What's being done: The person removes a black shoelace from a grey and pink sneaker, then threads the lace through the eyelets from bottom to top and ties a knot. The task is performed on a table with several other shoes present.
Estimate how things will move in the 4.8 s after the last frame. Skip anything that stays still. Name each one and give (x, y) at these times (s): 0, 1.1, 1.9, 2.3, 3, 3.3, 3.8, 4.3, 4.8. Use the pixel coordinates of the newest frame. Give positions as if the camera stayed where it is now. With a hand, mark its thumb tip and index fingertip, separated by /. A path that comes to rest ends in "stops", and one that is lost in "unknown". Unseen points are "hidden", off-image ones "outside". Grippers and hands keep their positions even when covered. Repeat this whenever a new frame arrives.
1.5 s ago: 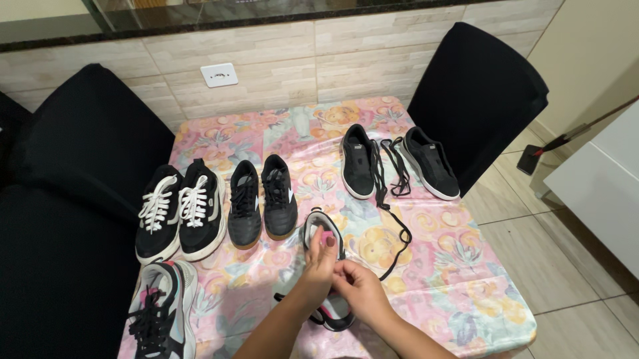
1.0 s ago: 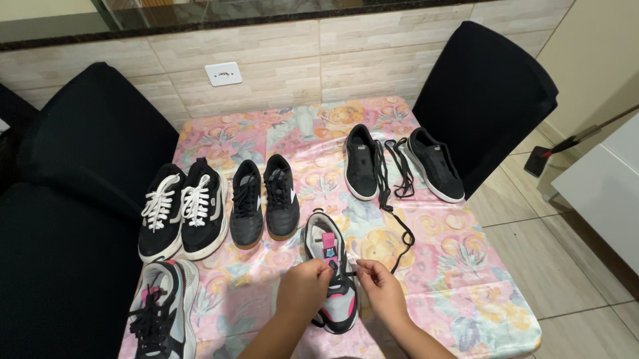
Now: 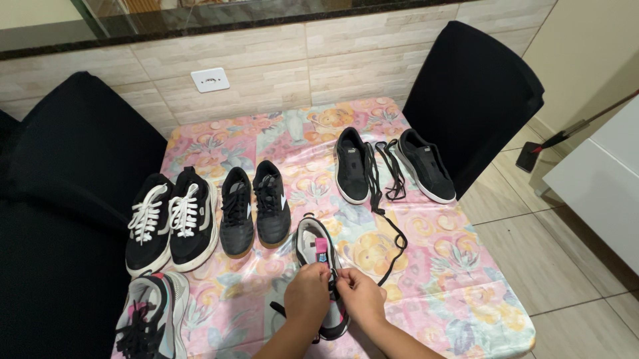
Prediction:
right hand: (340, 279)/(339, 275) (345, 272)/(344, 273) (490, 232)/(494, 227) (441, 237)/(450, 222) (363, 270)/(356, 268) (383, 270)/(375, 266) (342, 257)/(347, 274) (342, 276)/(343, 275) (340, 267)/(340, 277)

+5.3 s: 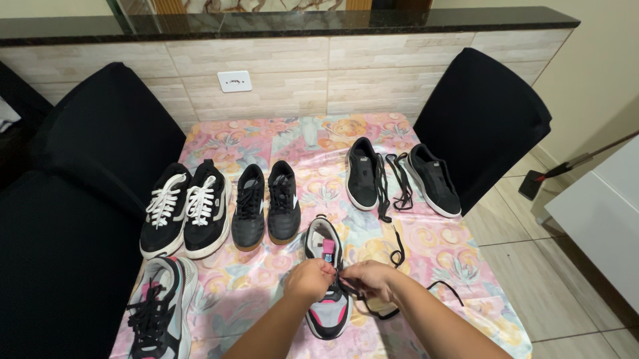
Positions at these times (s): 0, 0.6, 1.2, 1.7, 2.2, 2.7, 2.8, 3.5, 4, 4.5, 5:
black shoelace: (342, 281) (345, 280) (345, 279) (369, 282) (351, 270) (346, 264) (344, 267) (330, 285) (329, 286) stops
left hand: (332, 279)/(331, 275) (326, 273)/(332, 265) (315, 281)/(321, 274) (360, 291)/(360, 285) (321, 255)/(319, 252) (321, 265)/(318, 263) (334, 274)/(333, 270) (318, 275)/(303, 265) (317, 276)/(308, 268) (302, 279)/(303, 276) (227, 262)/(230, 256)
right hand: (342, 274)/(343, 281) (352, 278)/(352, 274) (405, 272)/(407, 277) (430, 282)/(426, 261) (420, 277)/(412, 278) (535, 236)/(525, 215) (534, 219)/(522, 207) (328, 268)/(331, 267) (323, 274)/(323, 272) (323, 277)/(324, 277) (327, 277)/(331, 282)

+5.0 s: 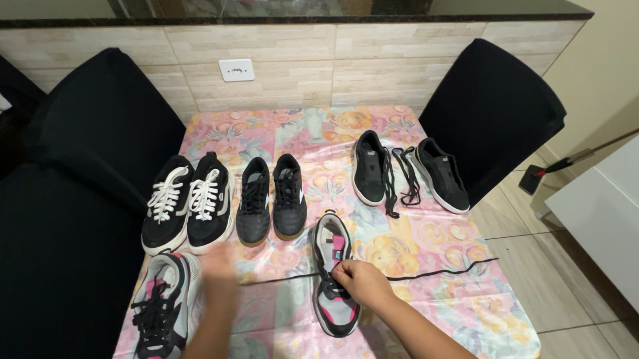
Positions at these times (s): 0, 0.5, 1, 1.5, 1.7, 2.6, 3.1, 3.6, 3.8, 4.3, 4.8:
left hand: (230, 257)/(234, 251) (287, 265)/(283, 270) (231, 258)/(222, 250) (320, 274)/(318, 268) (317, 272)/(317, 266) (321, 277)/(317, 276) (315, 272)/(310, 273) (290, 271)/(291, 284) (294, 267)/(291, 277) (333, 288)/(313, 264) (293, 280)/(284, 257)
right hand: (334, 272)/(338, 277) (333, 273)/(337, 277) (344, 272)/(339, 267) (350, 281)/(349, 273) (347, 273)/(346, 273) (337, 280)/(333, 272) (334, 275)/(326, 270) (337, 270)/(327, 263) (345, 252)/(333, 245) (331, 245)/(330, 238) (332, 250)/(327, 239)

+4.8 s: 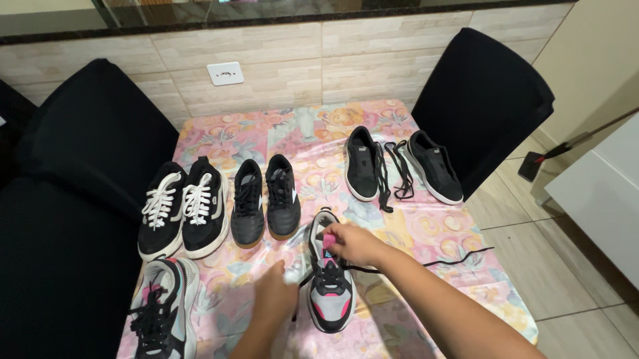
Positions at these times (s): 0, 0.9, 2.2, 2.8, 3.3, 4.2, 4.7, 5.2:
left hand: (292, 280)/(282, 257) (321, 278)/(323, 275) (317, 267)/(316, 266) (324, 270)/(319, 267) (326, 269)/(324, 264) (327, 268)/(328, 265) (323, 264)/(322, 242) (328, 270)/(322, 245)
right hand: (329, 249)/(324, 238) (330, 251)/(332, 244) (331, 251)/(333, 248) (331, 251)/(333, 248) (330, 251)/(332, 249) (332, 246)/(330, 238) (337, 263)/(334, 249) (339, 264)/(339, 256)

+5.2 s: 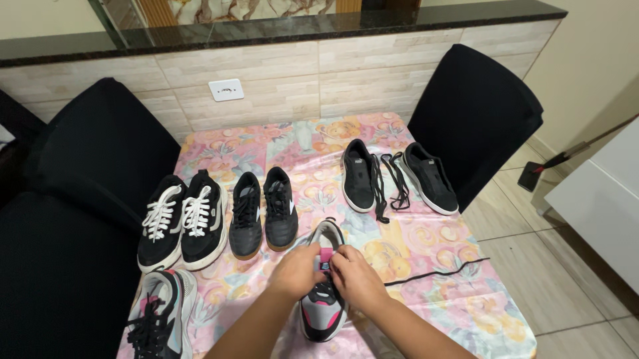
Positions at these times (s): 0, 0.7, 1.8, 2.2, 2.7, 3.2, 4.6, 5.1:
black shoelace: (326, 284) (322, 287) (322, 283) (321, 286) (324, 283) (345, 278) (332, 283) (333, 280)
left hand: (322, 279)/(316, 255) (322, 276)/(315, 257) (322, 280)/(317, 266) (322, 283)/(322, 264) (326, 271)/(321, 262) (325, 256)/(320, 258) (319, 287)/(316, 274) (317, 287)/(314, 271)
right hand: (333, 273)/(333, 266) (332, 279)/(333, 273) (336, 278)/(336, 269) (333, 281)/(333, 271) (349, 274)/(348, 264) (493, 245)/(490, 245) (344, 279)/(343, 275) (356, 286)/(352, 279)

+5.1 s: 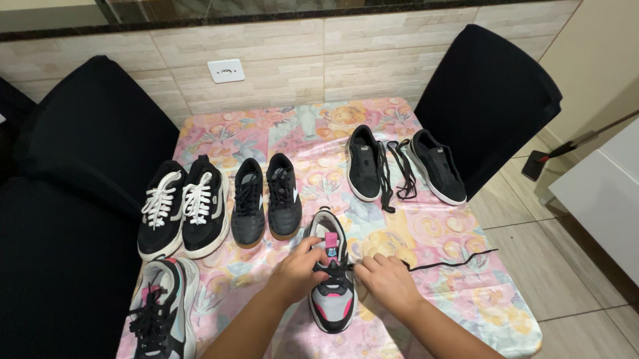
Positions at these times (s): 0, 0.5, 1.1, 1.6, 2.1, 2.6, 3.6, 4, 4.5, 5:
black shoelace: (340, 272) (337, 276) (335, 273) (339, 266) (334, 271) (336, 274) (342, 269) (358, 278) (336, 272) (354, 282)
left hand: (324, 279)/(322, 263) (327, 267)/(322, 267) (326, 268)/(324, 264) (322, 268)/(320, 264) (326, 268)/(323, 264) (327, 270)/(324, 265) (316, 259)/(321, 253) (354, 255)/(361, 247) (313, 235)/(320, 230) (330, 261)/(339, 266)
right hand: (364, 278)/(360, 271) (344, 271)/(351, 271) (341, 274)/(346, 268) (362, 261)/(361, 254) (340, 274)/(345, 265) (347, 273)/(350, 273) (367, 262)/(367, 255) (363, 246)/(366, 232) (339, 262)/(339, 256) (345, 279)/(345, 274)

